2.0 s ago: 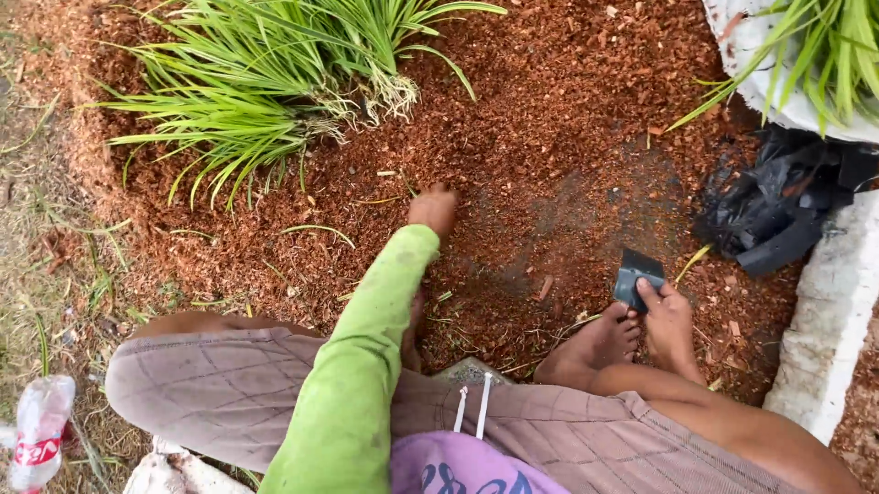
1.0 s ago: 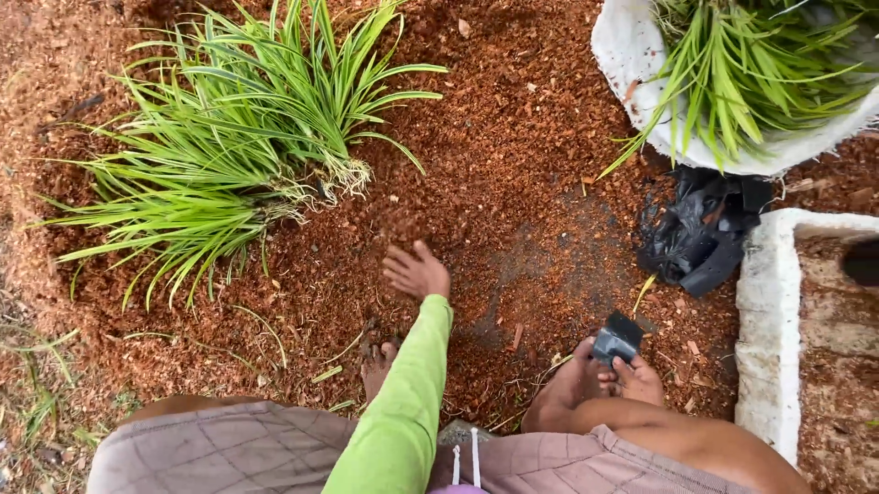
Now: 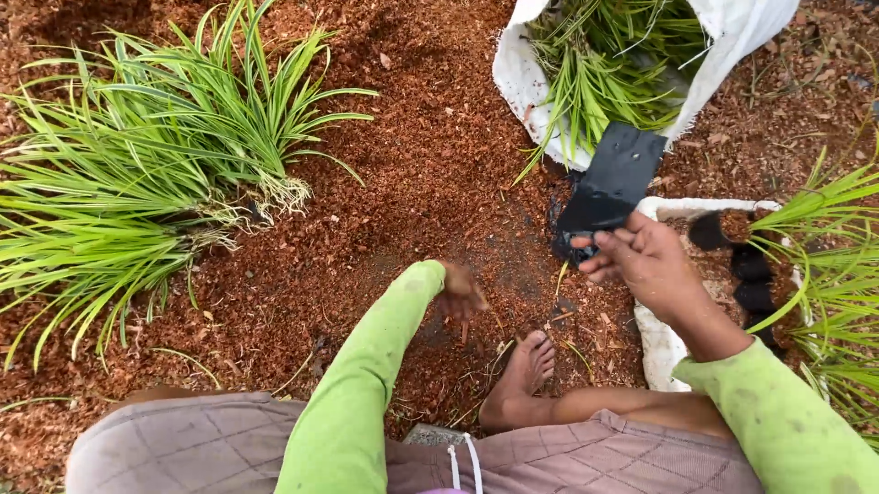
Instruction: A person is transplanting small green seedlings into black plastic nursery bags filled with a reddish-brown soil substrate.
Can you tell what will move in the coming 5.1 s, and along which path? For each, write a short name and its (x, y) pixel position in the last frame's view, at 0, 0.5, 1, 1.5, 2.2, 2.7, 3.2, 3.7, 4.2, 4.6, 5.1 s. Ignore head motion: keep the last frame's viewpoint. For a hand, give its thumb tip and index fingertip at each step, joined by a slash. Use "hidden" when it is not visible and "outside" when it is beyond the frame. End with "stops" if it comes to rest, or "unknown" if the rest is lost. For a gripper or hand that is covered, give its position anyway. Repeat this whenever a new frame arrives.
small black plastic nursery bag: (613, 178) (581, 208) (585, 208) (560, 227) (562, 214) (550, 204) (543, 210) (538, 229) (522, 211) (539, 229) (524, 232)
left hand: (486, 312)/(478, 310) (489, 281)/(485, 273) (498, 254)/(497, 231) (574, 230)/(577, 226) (548, 221)/(546, 207) (524, 202)/(529, 208) (510, 208)/(509, 210) (527, 228)/(524, 193) (540, 236)/(537, 225) (516, 258)/(525, 239) (534, 242)/(531, 223)
right hand: (598, 234)/(589, 227) (594, 238)/(588, 232) (596, 237)/(594, 234) (561, 209)/(570, 235) (565, 203)/(574, 235) (573, 201)/(578, 231) (573, 214)/(578, 223) (558, 220)/(554, 211) (527, 236)/(531, 233) (585, 217)/(588, 218) (552, 234)/(543, 199)

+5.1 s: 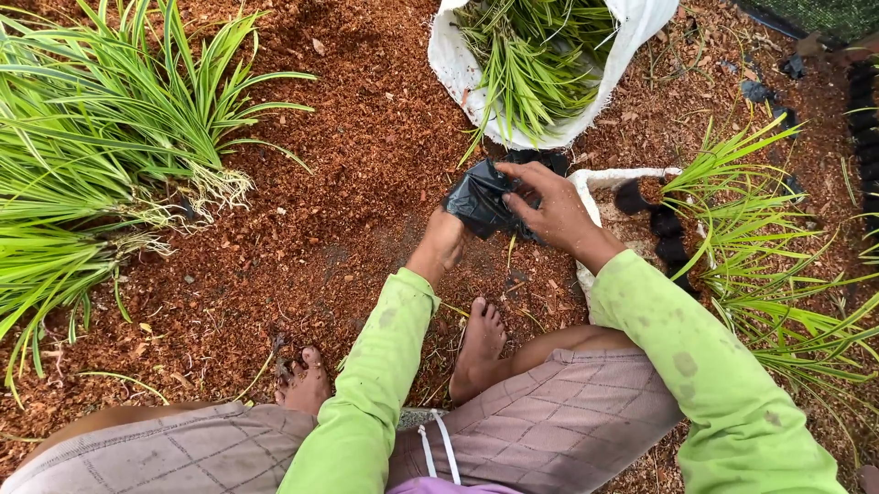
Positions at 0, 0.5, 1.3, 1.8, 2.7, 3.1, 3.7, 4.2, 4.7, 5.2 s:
small black plastic nursery bag: (482, 199) (482, 199) (454, 212) (458, 213) (425, 224) (432, 233) (439, 225) (432, 222) (456, 211) (441, 226)
left hand: (490, 208)/(485, 193) (481, 221)/(484, 212) (454, 228)/(467, 232) (397, 83)/(396, 49) (456, 125)/(428, 139) (456, 215)/(441, 198) (454, 200)/(443, 181) (474, 296)/(478, 282) (415, 173)/(415, 163) (439, 234)/(447, 232)
right hand: (509, 195)/(498, 163) (518, 175)/(510, 168) (462, 207)/(466, 209) (478, 213)/(462, 205) (443, 232)/(431, 216) (448, 247)/(446, 243) (444, 237)/(440, 216) (446, 223)/(452, 230) (475, 220)/(481, 212) (450, 232)/(456, 242)

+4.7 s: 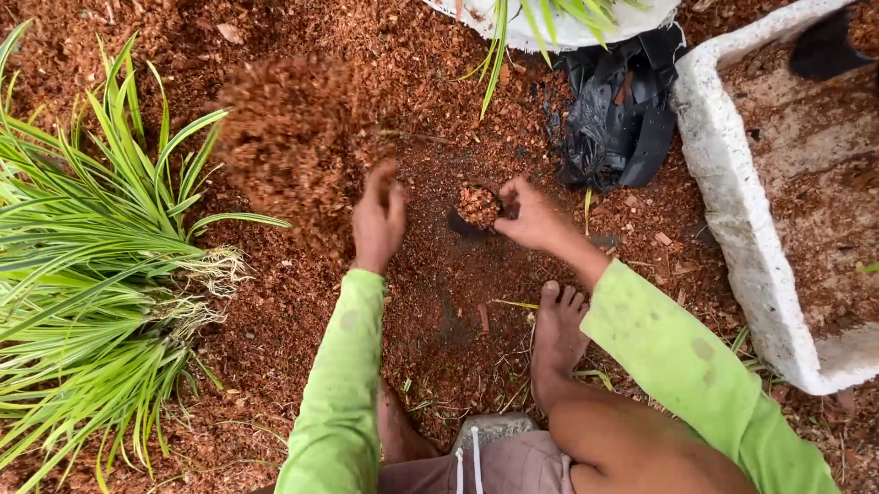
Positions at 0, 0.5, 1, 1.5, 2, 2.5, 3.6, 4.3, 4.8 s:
small black plastic nursery bag: (475, 211) (469, 221) (484, 220) (504, 235) (485, 227) (471, 212) stops
green striped-leaf seedling: hidden hidden hidden hidden hidden (163, 236) outside (440, 185) (590, 143)
left hand: (399, 187)/(397, 167) (458, 251)/(471, 238) (482, 253)/(489, 236) (494, 267)/(504, 252) (478, 238)/(475, 241) (202, 248)/(206, 259) outside (455, 281)/(459, 278) (474, 246)/(462, 207)
right hand: (500, 225)/(510, 204) (483, 224)/(496, 229) (488, 219)/(505, 227) (502, 227)/(517, 239) (499, 218)/(505, 219) (520, 210)/(526, 213) (506, 245)/(507, 247) (450, 260)/(453, 203) (542, 179)/(551, 206)

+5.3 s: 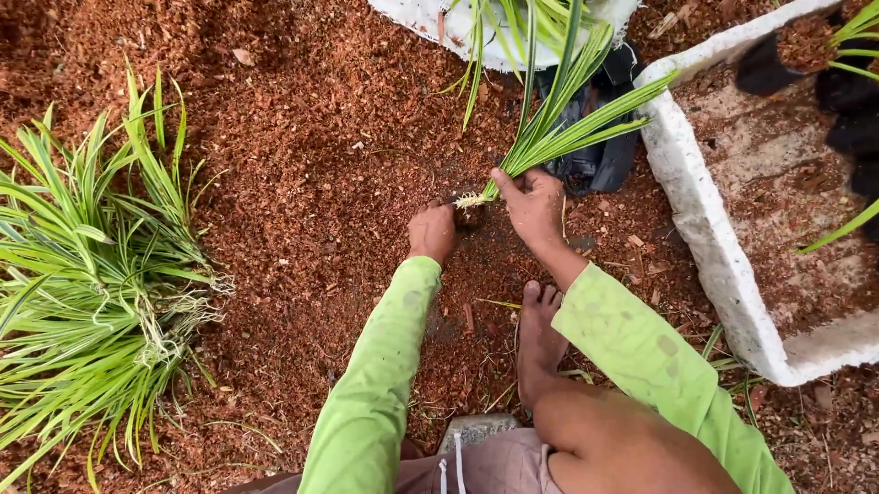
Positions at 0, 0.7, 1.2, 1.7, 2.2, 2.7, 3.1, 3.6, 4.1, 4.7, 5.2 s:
small black plastic nursery bag: (467, 214) (462, 216) (465, 212) (470, 214) (466, 217) (467, 219) (449, 222) (459, 213) (463, 225) (462, 209) (467, 210)
green striped-leaf seedling: (536, 144) (503, 159) (526, 159) (540, 158) (492, 201) (497, 197) (475, 232) (465, 240) (472, 234) (462, 179) (471, 175)
left hand: (455, 232)/(451, 218) (448, 238)/(462, 228) (462, 230)/(450, 204) (447, 233)/(460, 217) (466, 235)/(456, 211) (446, 213)/(453, 194) (428, 226)/(430, 206) (396, 221)/(398, 199) (459, 218)/(459, 210) (380, 238)/(385, 217) (443, 212)/(450, 188)
right hand: (501, 173)/(509, 197) (480, 194)/(491, 211) (498, 186)/(504, 206) (506, 182)/(509, 197) (487, 224)/(500, 229) (483, 228)/(486, 219) (469, 242)/(472, 238) (474, 245)/(466, 232) (482, 235)/(477, 231) (452, 199)/(467, 171) (475, 203)/(478, 184)

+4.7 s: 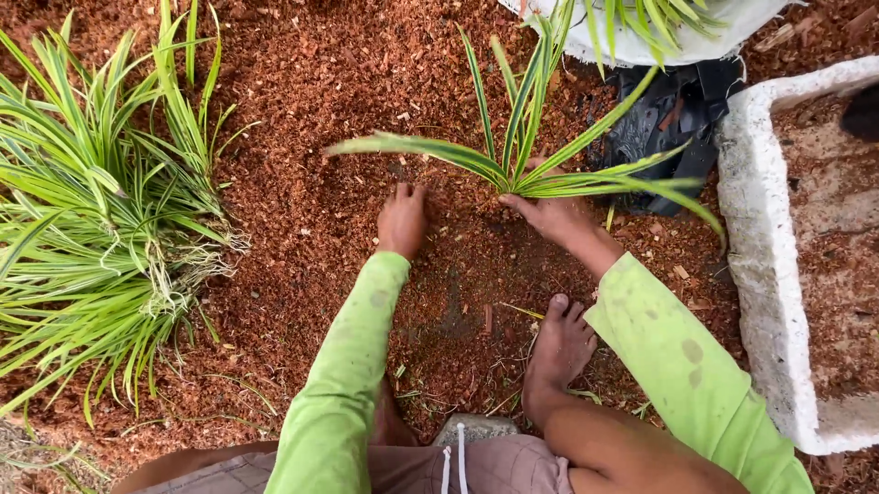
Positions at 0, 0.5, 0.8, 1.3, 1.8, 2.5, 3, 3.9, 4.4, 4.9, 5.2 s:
green striped-leaf seedling: (519, 173) (524, 166) (520, 192) (515, 163) (511, 169) (512, 182) (520, 215) (527, 155) (528, 172) (526, 183) (522, 178)
left hand: (412, 217)/(422, 194) (485, 201)/(498, 176) (409, 258)/(393, 223) (486, 207)/(489, 188) (496, 239)/(492, 199) (507, 198)/(502, 194) (468, 246)/(471, 208) (523, 225)/(499, 205) (513, 214)/(501, 191) (485, 237)/(497, 213) (481, 232)/(499, 209)
right hand: (505, 193)/(526, 164) (523, 198)/(530, 177) (520, 211)/(510, 186) (523, 204)/(531, 190) (515, 206)/(518, 195) (517, 218)/(528, 183) (508, 241)/(512, 187) (513, 192)/(525, 174) (522, 211)/(525, 224) (515, 215)/(535, 190) (531, 210)/(549, 176)

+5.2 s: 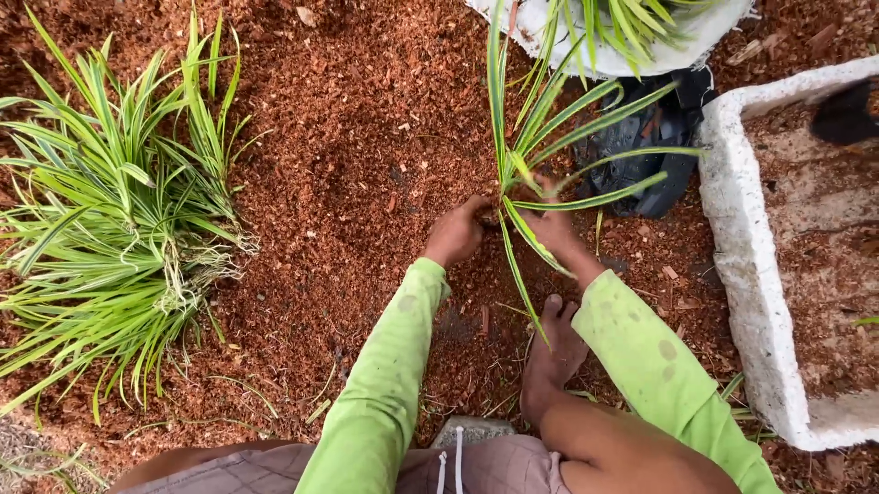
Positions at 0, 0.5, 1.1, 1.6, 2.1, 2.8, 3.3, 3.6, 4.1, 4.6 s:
green striped-leaf seedling: (514, 181) (514, 210) (523, 193) (509, 212) (518, 199) (529, 192) (525, 192) (532, 195) (529, 197) (506, 190)
left hand: (475, 231)/(492, 209) (456, 259)/(479, 236) (493, 238)/(504, 226) (497, 225)/(497, 206) (449, 237)/(440, 217) (498, 221)/(496, 209) (479, 227)/(476, 215) (476, 266)/(476, 251) (481, 217)/(480, 194) (489, 230)/(495, 204)
right hand: (524, 212)/(539, 179) (509, 214)/(506, 185) (516, 213)/(525, 196) (515, 222)/(520, 232) (507, 218)/(512, 204) (502, 247)/(509, 239) (503, 243)/(511, 226) (509, 246)/(510, 238) (508, 242)/(538, 220) (492, 228)/(508, 185)

